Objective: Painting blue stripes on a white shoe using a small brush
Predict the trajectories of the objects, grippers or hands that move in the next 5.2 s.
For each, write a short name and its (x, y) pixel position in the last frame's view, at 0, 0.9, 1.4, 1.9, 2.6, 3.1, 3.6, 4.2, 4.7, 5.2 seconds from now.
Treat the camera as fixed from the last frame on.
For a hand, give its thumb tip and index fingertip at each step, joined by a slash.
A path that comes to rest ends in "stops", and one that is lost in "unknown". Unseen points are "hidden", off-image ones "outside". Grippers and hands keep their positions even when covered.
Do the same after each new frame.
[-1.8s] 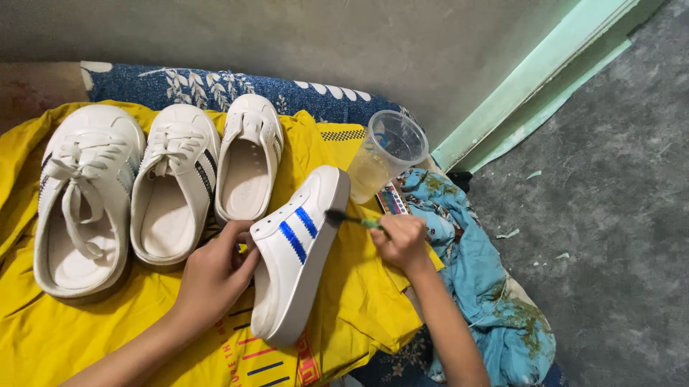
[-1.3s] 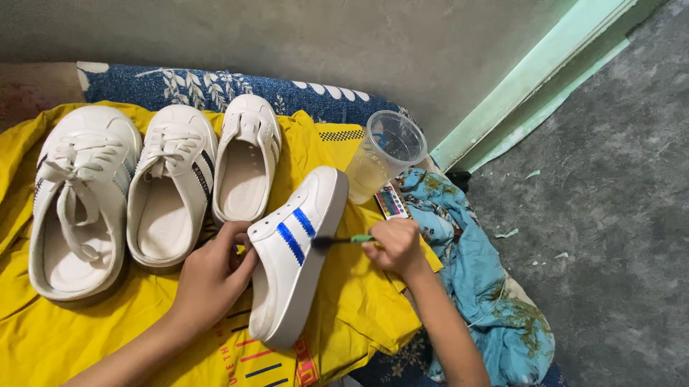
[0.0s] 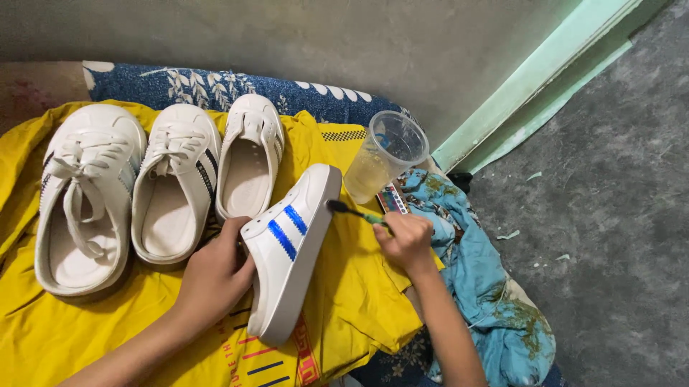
green and black toothbrush: (374, 219) (373, 219) (376, 216) (371, 224) (356, 247) (349, 249) (360, 230) (353, 248) (346, 261) (344, 254)
left hand: (256, 252)/(252, 225) (257, 251)/(253, 226) (261, 252)/(254, 231) (257, 250)/(249, 235) (257, 253)/(246, 242) (245, 243)/(228, 220) (234, 235)/(226, 222) (234, 233)/(228, 224) (240, 232)/(230, 225) (240, 236)/(229, 224)
right hand: (377, 228)/(386, 236) (375, 228)/(385, 234) (378, 225)/(391, 233) (371, 233)/(385, 237) (358, 254)/(371, 252) (351, 256)/(369, 257) (360, 238)/(378, 241) (356, 253)/(372, 254) (352, 264)/(367, 260) (347, 258)/(365, 259)

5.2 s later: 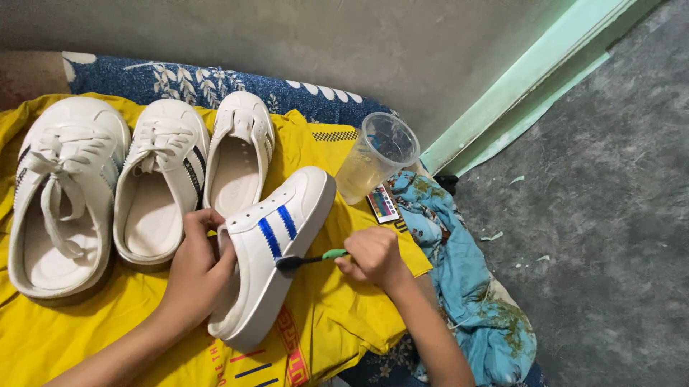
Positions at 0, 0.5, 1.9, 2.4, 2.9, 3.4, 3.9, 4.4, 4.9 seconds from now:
green and black toothbrush: (335, 254) (339, 247) (351, 227) (343, 246) (337, 245) (354, 226) (363, 206) (464, 59) (477, 103)
right hand: (338, 257)/(356, 258) (344, 250)/(356, 254) (354, 237)/(366, 243) (345, 250)/(361, 252) (346, 248)/(356, 253) (355, 236)/(368, 242) (373, 211)/(370, 204) (462, 90)/(465, 85) (490, 105)/(478, 88)

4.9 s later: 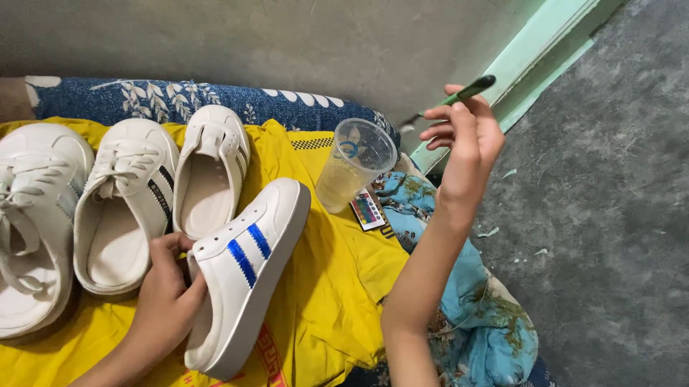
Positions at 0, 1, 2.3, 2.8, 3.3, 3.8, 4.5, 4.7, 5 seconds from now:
green and black toothbrush: (447, 103) (444, 120) (356, 142) (350, 149) (348, 154) (353, 151) (353, 150) (354, 154) (357, 157)
right hand: (459, 104)/(447, 88) (470, 107)/(450, 108) (353, 119)/(371, 139) (346, 128)/(373, 146) (344, 133)/(373, 148) (346, 132)/(363, 140) (345, 132)/(354, 132) (343, 136)/(357, 149) (349, 141)/(355, 141)

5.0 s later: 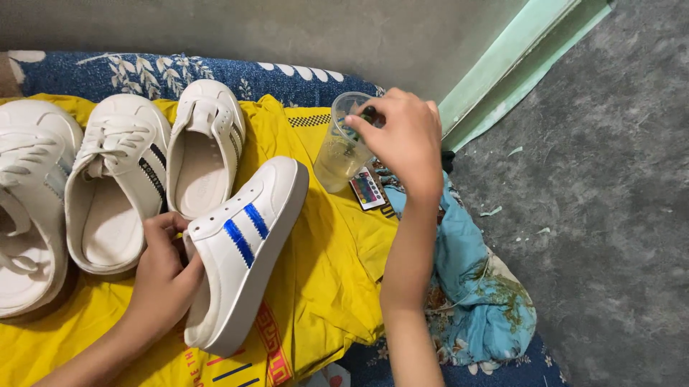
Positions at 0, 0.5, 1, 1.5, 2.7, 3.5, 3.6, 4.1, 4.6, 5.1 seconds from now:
green and black toothbrush: (356, 133) (368, 144) (382, 142) (381, 128) (380, 110) (389, 98) (389, 108) (402, 105) (416, 104) (431, 101)
right hand: (348, 116)/(354, 116) (373, 155)/(374, 151) (405, 157)/(390, 142) (395, 119)/(412, 78) (400, 90)/(406, 66) (407, 84)/(414, 70) (411, 86)/(416, 71) (420, 85)/(430, 74) (439, 84)/(446, 74) (458, 81)/(474, 81)

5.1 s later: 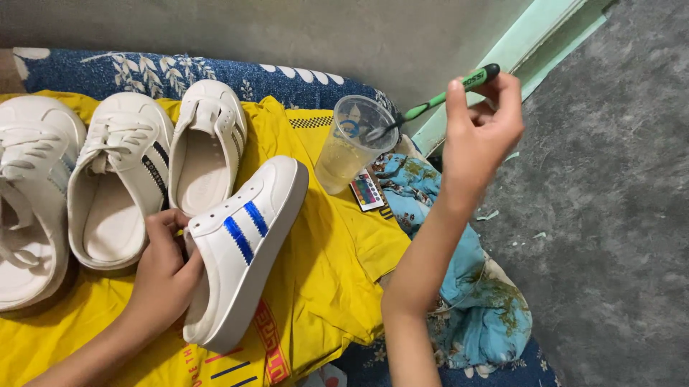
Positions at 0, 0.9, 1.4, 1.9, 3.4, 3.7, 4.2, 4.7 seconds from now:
green and black toothbrush: (430, 103) (435, 98) (440, 114) (452, 118) (387, 148) (384, 146) (388, 143) (386, 149)
right hand: (457, 84)/(472, 83) (461, 75)/(472, 75) (477, 80)/(485, 81) (502, 88)/(517, 89) (397, 162)/(396, 148) (400, 160)/(399, 156) (412, 164)/(400, 156) (388, 161)/(402, 169)

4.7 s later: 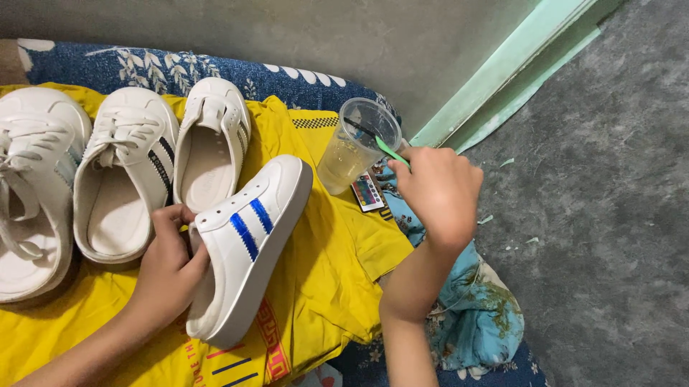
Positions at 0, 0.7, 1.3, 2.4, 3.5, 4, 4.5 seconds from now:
green and black toothbrush: (391, 152) (402, 169) (420, 160) (322, 231) (333, 222) (345, 206) (344, 206)
left hand: (207, 236)/(187, 222) (205, 238)/(188, 222) (204, 238)/(186, 220) (203, 234)/(192, 223) (212, 237)/(191, 219) (208, 239)/(210, 215) (209, 242)/(214, 214)
right hand: (393, 163)/(406, 172) (412, 191)/(413, 179) (423, 185)/(423, 167) (337, 224)/(323, 217) (344, 224)/(329, 209) (352, 214)/(343, 197) (352, 218)/(343, 201)

